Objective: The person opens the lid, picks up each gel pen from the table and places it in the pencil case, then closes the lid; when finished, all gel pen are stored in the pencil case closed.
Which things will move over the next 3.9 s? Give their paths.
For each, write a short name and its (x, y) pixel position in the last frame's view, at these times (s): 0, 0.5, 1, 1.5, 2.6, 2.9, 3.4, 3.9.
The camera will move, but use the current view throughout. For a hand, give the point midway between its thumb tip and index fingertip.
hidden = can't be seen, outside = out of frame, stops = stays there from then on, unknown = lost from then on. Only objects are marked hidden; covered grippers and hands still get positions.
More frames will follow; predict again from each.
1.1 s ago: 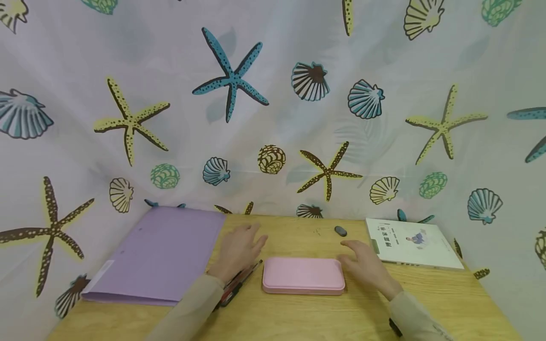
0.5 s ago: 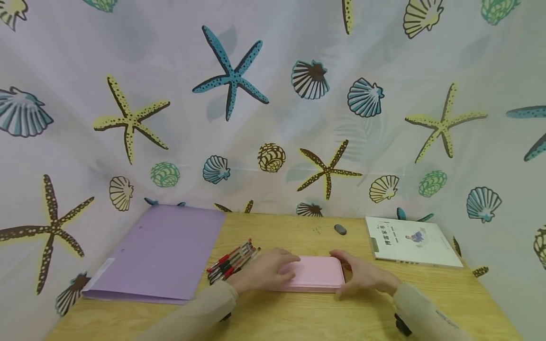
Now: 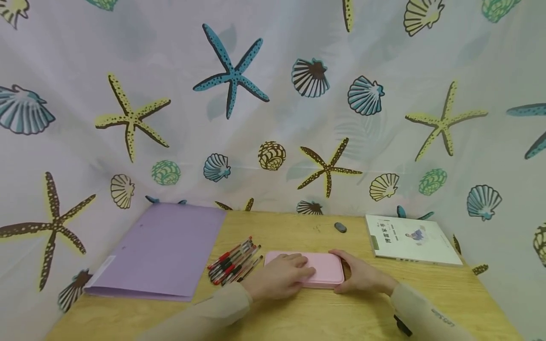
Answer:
left hand: (291, 268) (294, 268) (295, 266) (297, 264) (295, 266) (296, 264) (289, 250) (282, 243)

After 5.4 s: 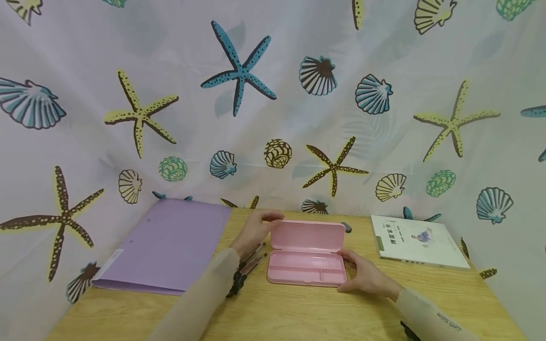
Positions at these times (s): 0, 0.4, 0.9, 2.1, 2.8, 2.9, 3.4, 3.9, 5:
left hand: (269, 213) (265, 213) (264, 213) (263, 212) (256, 211) (255, 212) (248, 232) (242, 257) (246, 252)

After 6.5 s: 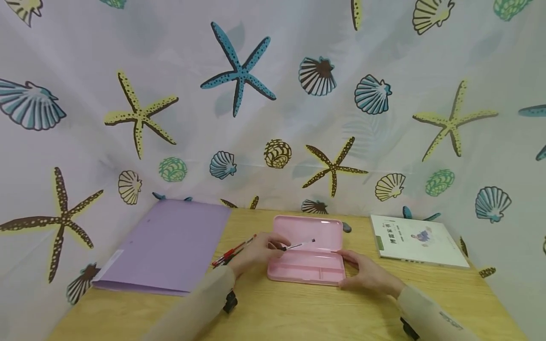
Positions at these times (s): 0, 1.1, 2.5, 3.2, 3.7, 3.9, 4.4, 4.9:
black-capped gel pen: (289, 247) (304, 263) stops
left hand: (272, 240) (281, 251) (277, 241) (248, 239) (237, 248) (234, 253) (231, 264) (235, 264)

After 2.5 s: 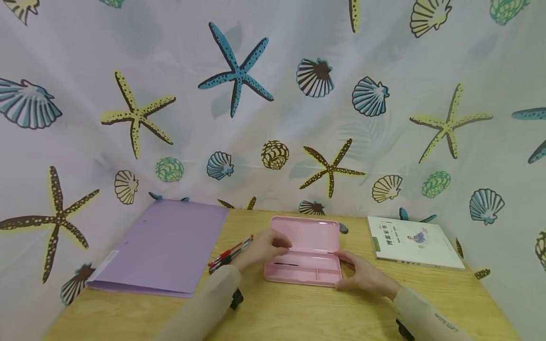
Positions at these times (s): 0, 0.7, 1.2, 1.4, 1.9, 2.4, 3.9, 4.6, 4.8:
red-capped gel pen: (230, 279) (230, 279) (230, 279) (230, 279) (230, 279) (237, 279) (259, 247) (285, 248) (288, 251)
left hand: (274, 242) (245, 239) (234, 249) (231, 254) (228, 264) (231, 264) (252, 238) (266, 240) (270, 242)

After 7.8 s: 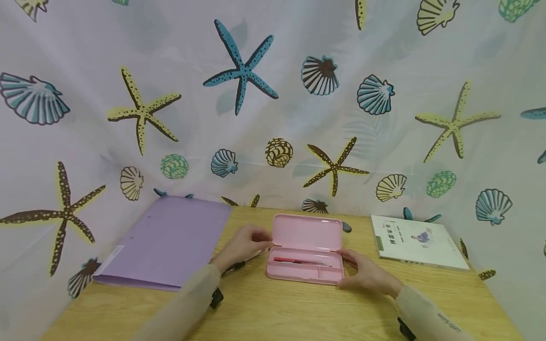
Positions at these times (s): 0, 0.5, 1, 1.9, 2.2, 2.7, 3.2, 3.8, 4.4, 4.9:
black-capped gel pen: (241, 263) (241, 263) (241, 263) (246, 261) (254, 251) (261, 245) (273, 240) (289, 246) (299, 255) (301, 258)
left hand: (258, 235) (240, 243) (235, 249) (237, 250) (241, 244) (248, 239) (258, 234) (270, 238) (278, 243) (279, 246)

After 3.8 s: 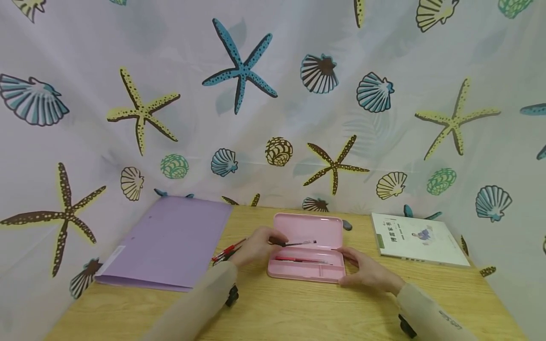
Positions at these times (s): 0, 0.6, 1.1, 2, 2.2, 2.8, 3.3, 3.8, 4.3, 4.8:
black-capped gel pen: (290, 244) (299, 253) (301, 256) stops
left hand: (270, 237) (279, 242) (280, 245) (279, 245) (279, 244) (279, 241) (272, 235) (257, 234) (238, 239) (227, 249)

